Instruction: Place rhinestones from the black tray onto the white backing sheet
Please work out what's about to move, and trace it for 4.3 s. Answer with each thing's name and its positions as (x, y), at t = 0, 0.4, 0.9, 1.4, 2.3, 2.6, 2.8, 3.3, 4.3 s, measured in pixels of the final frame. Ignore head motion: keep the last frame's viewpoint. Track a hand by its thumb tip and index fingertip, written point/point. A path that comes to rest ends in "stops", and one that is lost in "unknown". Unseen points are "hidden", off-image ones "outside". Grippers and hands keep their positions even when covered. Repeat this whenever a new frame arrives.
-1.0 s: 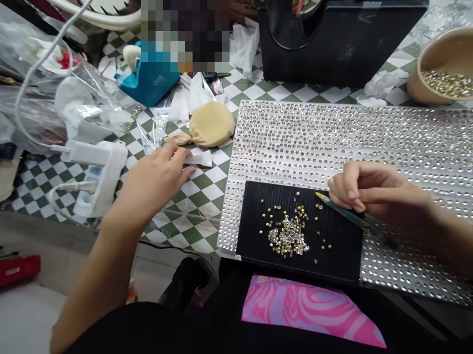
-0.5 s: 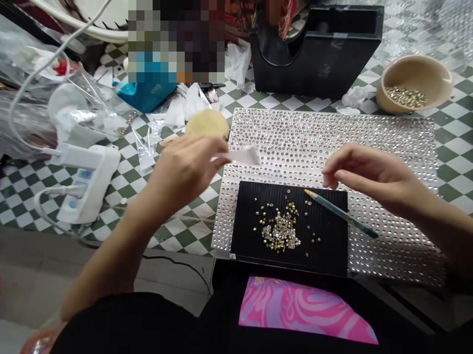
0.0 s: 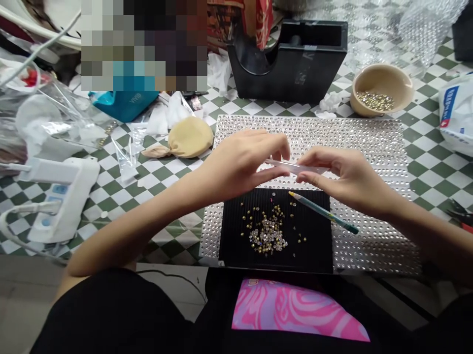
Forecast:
translucent white glue cone: (291, 168) (292, 155) (297, 146) (299, 147) (275, 133) (276, 132) (274, 139) (281, 143) (269, 164)
red-handled cutting pliers: (466, 214) (466, 214) (466, 214) (466, 214) (466, 214) (466, 214) outside (462, 196) (316, 116)
left hand: (290, 173)/(285, 164) (300, 161)/(295, 154) (310, 148)/(296, 147) (318, 114)/(296, 126) (298, 104)/(289, 99) (295, 101)/(286, 102) (301, 108)/(289, 105) (293, 135)/(287, 136) (312, 142)/(295, 144)
right hand: (299, 176)/(295, 174) (304, 166)/(300, 169) (303, 165)/(296, 169) (305, 164)/(296, 153) (440, 232)/outside (461, 237)/outside (472, 238)/outside unknown

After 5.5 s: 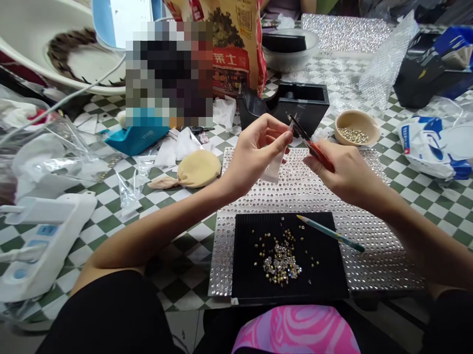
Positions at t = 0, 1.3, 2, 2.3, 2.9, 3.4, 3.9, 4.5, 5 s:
translucent white glue cone: (276, 160) (289, 155) (325, 188) (403, 164) (378, 168) (371, 182) (378, 181) (392, 187) (385, 190)
teal rhinestone picker pencil: (330, 233) (330, 233) (330, 233) (330, 233) (330, 233) (330, 233) (334, 213) (332, 203) (333, 203)
red-handled cutting pliers: (309, 144) (415, 200) (447, 218) stops
left hand: (294, 136)/(287, 138) (304, 148)/(306, 151) (319, 177)/(321, 172) (321, 182)/(319, 203) (325, 270)/(342, 258) (308, 186)/(318, 182) (370, 183)/(365, 180) (325, 193)/(327, 187) (317, 194)/(318, 193)
right hand: (301, 160)/(323, 167) (403, 203)/(425, 189) (325, 197)/(323, 187) (390, 174)/(402, 163) (376, 175)/(377, 160) (374, 186)/(376, 179) (381, 184)/(376, 170) (387, 183)/(376, 178) (372, 189)/(366, 183)

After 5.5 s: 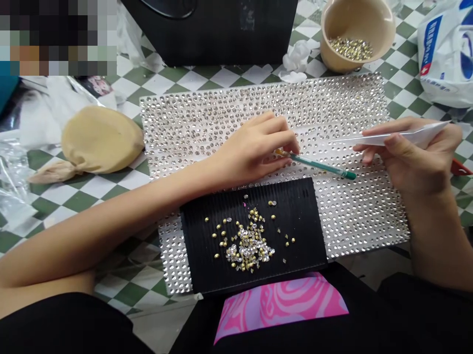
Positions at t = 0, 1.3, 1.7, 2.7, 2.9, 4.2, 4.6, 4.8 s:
translucent white glue cone: (395, 138) outside (448, 140) (400, 140) (387, 149) (369, 149) stops
teal rhinestone picker pencil: (316, 164) (312, 189) (313, 193) (315, 193) (314, 194) (318, 194) stops
left hand: (289, 157)/(293, 156) (293, 185)/(294, 181) (290, 187)/(292, 182) (287, 191)/(293, 184) (289, 190)/(293, 184) (297, 194)/(296, 187) stops
right hand: (379, 139)/(370, 132) outside/(450, 105) (455, 147)/(430, 128) (394, 154)/(401, 136) (382, 159)/(381, 136) (362, 154)/(359, 142) stops

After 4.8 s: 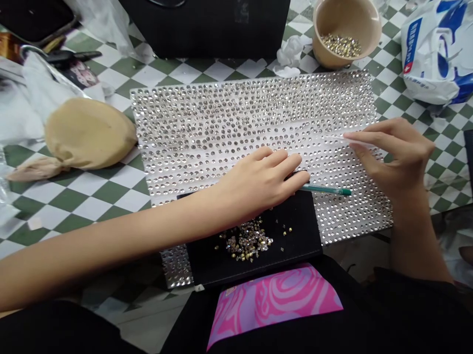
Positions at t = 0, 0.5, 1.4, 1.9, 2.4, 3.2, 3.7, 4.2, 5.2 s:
translucent white glue cone: (358, 141) (357, 141) (358, 141) (357, 141) (369, 137) (387, 128) (364, 139) (361, 140) (358, 140)
right hand: (351, 145)/(348, 135) (352, 146)/(348, 135) (354, 147)/(351, 134) (355, 146)/(351, 135) (360, 145)/(362, 129) (379, 139)/(390, 114) (360, 145)/(355, 130) (356, 145)/(351, 132) (356, 144)/(349, 133)

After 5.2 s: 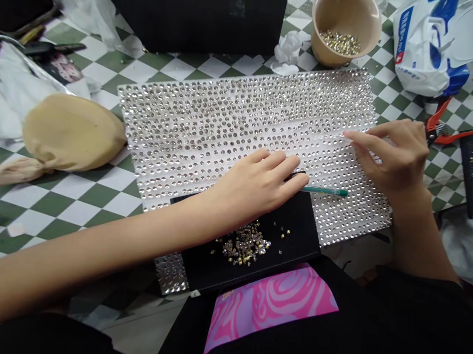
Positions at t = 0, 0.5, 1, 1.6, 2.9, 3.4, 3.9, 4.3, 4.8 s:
translucent white glue cone: (357, 141) (357, 140) (358, 140) (358, 141) (360, 141) (368, 139) (364, 139) (364, 140) (370, 139)
right hand: (354, 144)/(348, 133) (355, 144)/(348, 133) (355, 145)/(349, 133) (356, 144)/(349, 133) (358, 144)/(353, 134) (367, 144)/(362, 131) (364, 143)/(358, 132) (364, 144)/(358, 133) (369, 143)/(364, 132)

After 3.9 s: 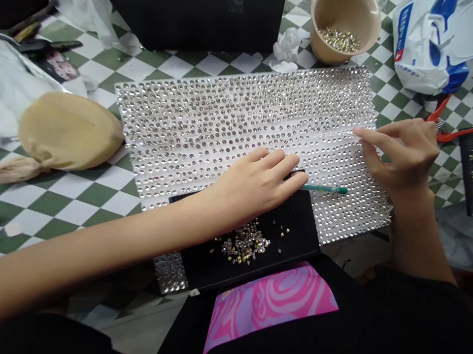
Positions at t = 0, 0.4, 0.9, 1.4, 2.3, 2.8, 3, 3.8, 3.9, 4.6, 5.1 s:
translucent white glue cone: (364, 138) (364, 138) (369, 137) (368, 137) (372, 137) (372, 138) (376, 138) (375, 138) (375, 138) (379, 137) (385, 136)
right hand: (364, 142)/(357, 130) (363, 142)/(358, 132) (368, 141)/(363, 130) (367, 142)/(362, 129) (371, 141)/(366, 129) (371, 142)/(367, 131) (375, 141)/(369, 130) (375, 140)/(370, 129) (376, 141)/(370, 130) (378, 140)/(373, 129) (384, 141)/(380, 127)

